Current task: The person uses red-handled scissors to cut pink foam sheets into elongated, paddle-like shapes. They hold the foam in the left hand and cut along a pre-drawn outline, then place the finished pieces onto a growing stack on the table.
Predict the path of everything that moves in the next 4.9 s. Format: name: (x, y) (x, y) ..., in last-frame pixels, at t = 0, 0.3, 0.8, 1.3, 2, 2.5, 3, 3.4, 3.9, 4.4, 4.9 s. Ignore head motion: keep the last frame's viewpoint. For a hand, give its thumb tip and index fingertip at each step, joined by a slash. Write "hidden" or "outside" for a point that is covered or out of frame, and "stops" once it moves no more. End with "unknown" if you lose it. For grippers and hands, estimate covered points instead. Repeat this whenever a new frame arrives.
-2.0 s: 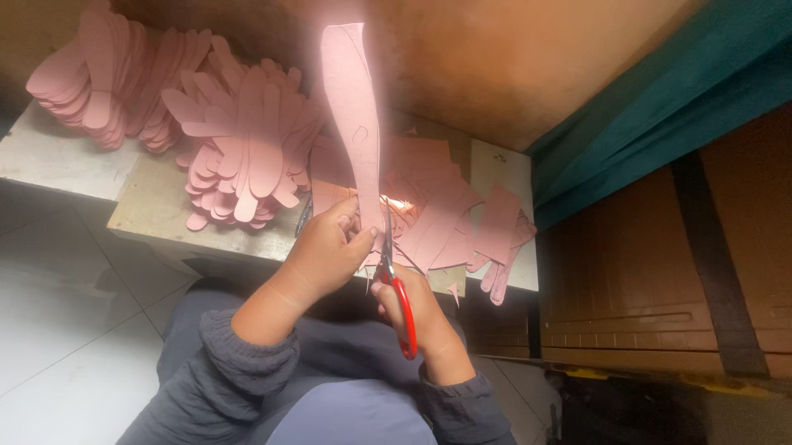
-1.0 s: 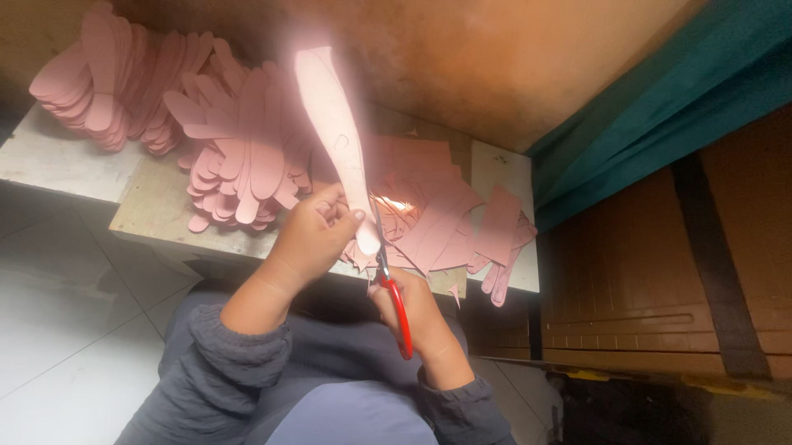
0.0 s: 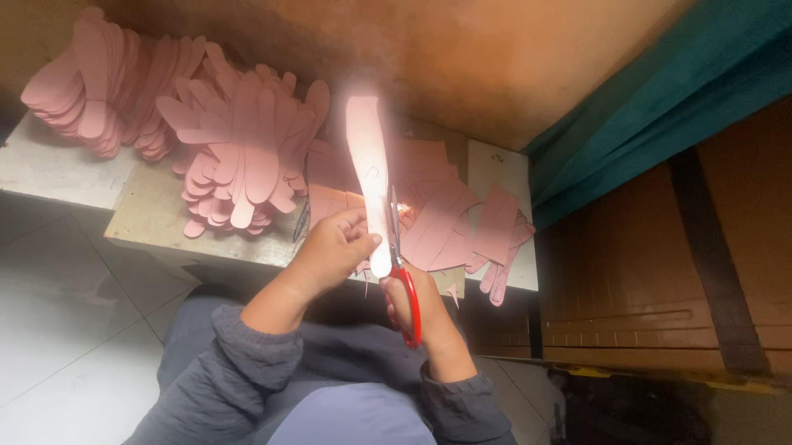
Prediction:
red-handled scissors: (398, 269) (419, 259) (383, 287) (397, 281) (395, 282) (393, 280) (405, 283) (406, 282) (414, 282) stops
pink paddle-shaped foam piece: (371, 177) (370, 175) (343, 229) (364, 282) (365, 284) (369, 282) (377, 299) (379, 299) (381, 308) (378, 307) (374, 312)
left hand: (378, 238)/(387, 219) (379, 240)/(384, 208) (327, 185)/(339, 179) (365, 223)/(379, 212) (364, 225)/(376, 222) (365, 224)/(375, 222) (380, 238)/(391, 239) (381, 238)/(393, 234) (391, 249)/(405, 244) (387, 246)/(398, 245) (392, 254)/(406, 250)
right hand: (390, 283)/(388, 289) (399, 265)/(386, 268) (365, 313)/(368, 310) (376, 301)/(370, 294) (370, 294)/(373, 304) (383, 287)/(380, 297) (380, 283)/(378, 278) (383, 280)/(378, 284) (390, 279)/(385, 278) (395, 279)/(391, 291) (400, 280)/(394, 290)

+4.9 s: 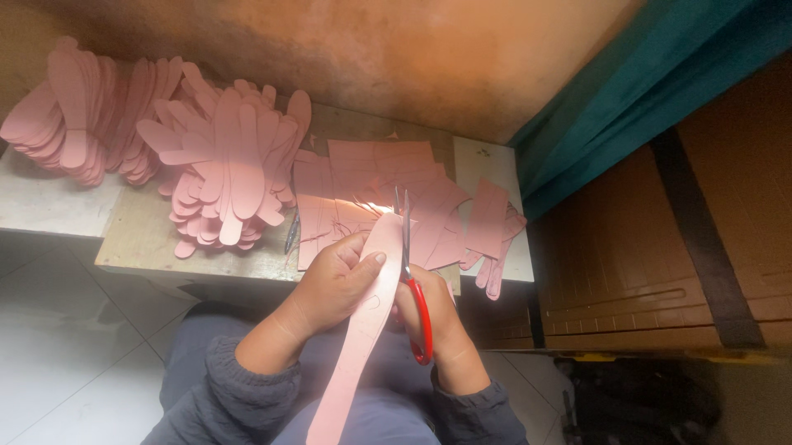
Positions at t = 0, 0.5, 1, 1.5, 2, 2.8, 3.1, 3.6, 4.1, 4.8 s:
red-handled scissors: (410, 279) (407, 278) (403, 278) (400, 276) (423, 269) (396, 306) (395, 308) (396, 306) (392, 306) (403, 314)
pink paddle-shaped foam piece: (369, 316) (349, 318) (327, 321) (344, 277) (351, 239) (342, 223) (341, 220) (338, 222) (336, 220) (348, 240)
left hand: (382, 257)/(397, 253) (371, 257)/(390, 249) (362, 263)/(377, 264) (336, 222)/(342, 225) (342, 229)/(357, 223) (353, 242)/(347, 210) (350, 242)/(343, 208) (347, 241)/(340, 212) (345, 241)/(339, 213) (357, 254)/(368, 249)
right hand: (394, 282)/(388, 293) (391, 285)/(389, 296) (392, 291)/(395, 301) (375, 298)/(368, 300) (395, 291)/(385, 285) (371, 333)/(374, 311) (370, 331)/(379, 320) (379, 315)/(386, 322) (375, 315)/(389, 328) (382, 336)/(379, 330)

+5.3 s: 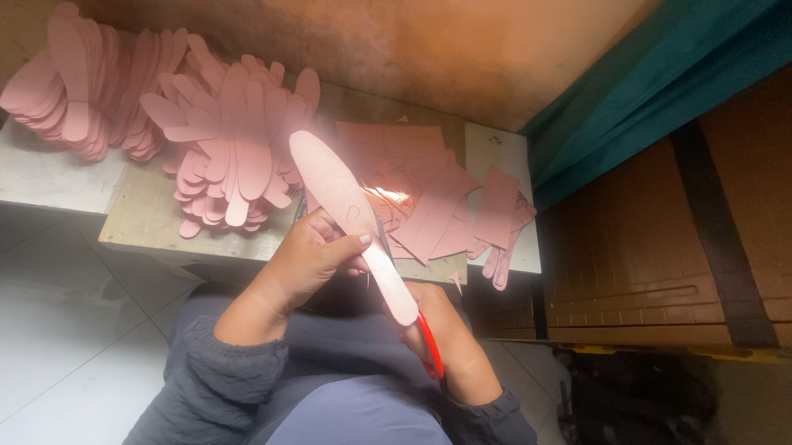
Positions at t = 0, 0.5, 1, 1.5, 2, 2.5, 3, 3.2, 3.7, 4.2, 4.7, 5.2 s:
red-handled scissors: (413, 309) (414, 315) (422, 323) (418, 315) (420, 312) (406, 281) (405, 280) (404, 273) (422, 249) (433, 226) (423, 243) (417, 253)
pink paddle-shaped foam piece: (355, 222) (346, 230) (362, 243) (361, 241) (369, 250) (372, 253) (372, 251) (375, 252) (349, 196) (386, 145) (365, 151) (349, 183)
left hand: (365, 237)/(370, 230) (340, 224)/(353, 222) (362, 240)/(371, 240) (362, 237)/(369, 234) (369, 245)/(376, 245) (372, 246)/(381, 245) (370, 244)/(377, 239) (373, 246)/(378, 244) (352, 182)/(368, 186) (381, 195)/(390, 192) (363, 193)/(375, 190) (339, 208)/(348, 193)
right hand: (403, 322)/(401, 319) (400, 326)/(395, 322) (392, 310)/(400, 321) (388, 302)/(395, 315) (394, 302)/(405, 314) (384, 290)/(373, 281) (383, 285)/(377, 294) (389, 279)/(378, 277) (399, 270)/(402, 278) (401, 239)/(393, 216) (406, 235)/(393, 248) (407, 269)/(424, 263)

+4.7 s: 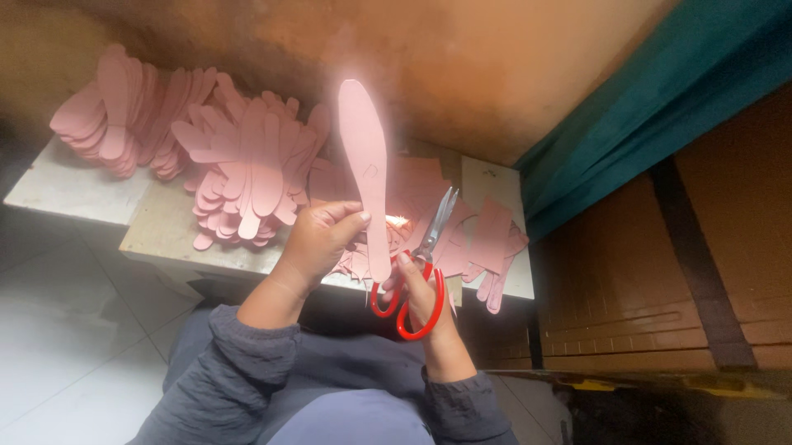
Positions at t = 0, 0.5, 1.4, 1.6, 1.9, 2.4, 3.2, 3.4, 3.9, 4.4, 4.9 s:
red-handled scissors: (420, 263) (415, 275) (419, 275) (418, 277) (421, 273) (437, 279) (427, 216) (413, 236) (466, 231) (416, 273) (407, 278)
pink paddle-shaped foam piece: (369, 177) (353, 207) hidden hidden hidden hidden hidden hidden hidden hidden hidden
pink foam sheet with drawn outlines: (443, 235) (443, 235) (443, 235) (443, 235) (443, 235) (435, 218) (405, 164) (397, 184) (422, 159) (385, 113) (406, 138)
left hand: (365, 215)/(376, 212) (342, 229)/(351, 216) (371, 279)/(348, 234) (370, 273)/(353, 231) (396, 256)/(392, 226) (410, 238)/(400, 224) (365, 203)/(369, 197) (365, 204)/(373, 196) (382, 227)/(385, 234) (375, 206)/(378, 213) (377, 215)/(372, 227)
right hand: (404, 256)/(392, 267) (405, 290)/(421, 285) (412, 287)/(424, 284) (410, 287)/(421, 285) (414, 285)/(424, 284) (429, 287)/(434, 284) (399, 228)/(410, 219) (393, 253)/(398, 240) (433, 241)/(441, 228) (399, 283)/(392, 275) (396, 293)/(388, 288)

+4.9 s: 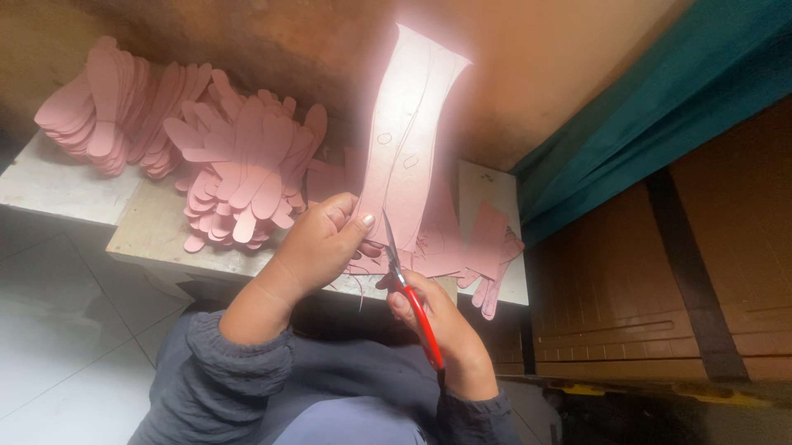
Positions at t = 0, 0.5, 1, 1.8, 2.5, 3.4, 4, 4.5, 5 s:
red-handled scissors: (402, 282) (401, 283) (400, 284) (408, 287) (406, 281) (407, 293) (399, 295) (415, 303) (410, 301)
pink foam sheet with drawn outlines: (406, 138) (406, 142) (407, 141) (411, 156) (405, 152) (397, 174) (369, 178) (382, 187) (384, 186)
left hand: (373, 217)/(368, 229) (373, 219)/(374, 229) (371, 217)/(371, 231) (386, 231)/(387, 242) (382, 227)/(381, 240) (384, 232)/(390, 240) (368, 215)/(381, 214) (384, 231)/(393, 229) (383, 230)/(389, 233)
right hand: (391, 297)/(382, 292) (395, 289)/(385, 307) (390, 289)/(387, 311) (393, 288)/(388, 308) (387, 282)/(393, 312) (387, 292)/(394, 322) (381, 299)/(394, 328) (387, 302)/(397, 332) (385, 302)/(393, 326)

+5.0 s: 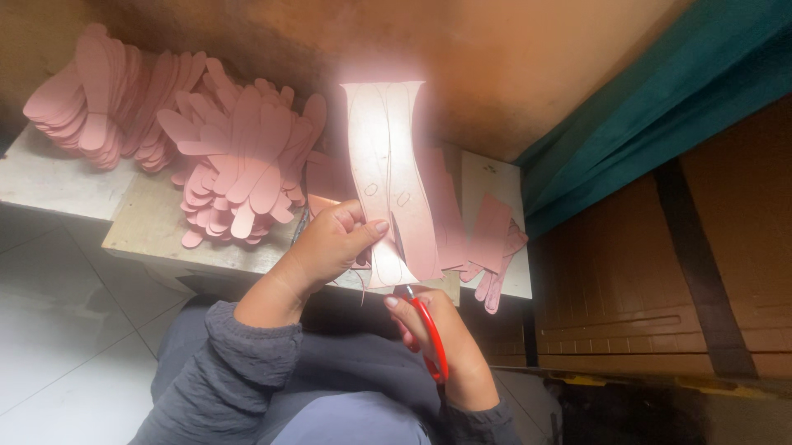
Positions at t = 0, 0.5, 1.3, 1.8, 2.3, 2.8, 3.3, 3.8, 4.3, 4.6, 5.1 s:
red-handled scissors: (413, 298) (419, 302) (412, 298) (421, 312) (422, 310) (415, 305) (426, 322) (422, 318) (407, 299) (408, 295) (424, 273)
pink foam sheet with drawn outlines: (386, 180) (392, 187) (376, 185) (387, 197) (390, 193) (386, 192) (382, 211) (378, 206) (367, 187) (355, 167) (381, 171)
left hand: (386, 225)/(391, 227) (394, 234)/(403, 233) (377, 222)/(387, 219) (388, 245)/(398, 242) (390, 242)/(400, 237) (386, 238)/(394, 235) (378, 240)/(391, 234) (376, 236)/(388, 229) (365, 214)/(374, 210) (355, 198)/(355, 198) (373, 205)/(372, 207)
right hand: (387, 299)/(396, 323) (395, 301)/(396, 321) (390, 300)/(402, 324) (390, 304)/(387, 270) (396, 291)/(384, 280) (392, 304)/(394, 320) (394, 293)/(383, 281) (386, 280)/(379, 291) (383, 299)/(384, 315) (398, 304)/(401, 331) (420, 291)/(410, 302)

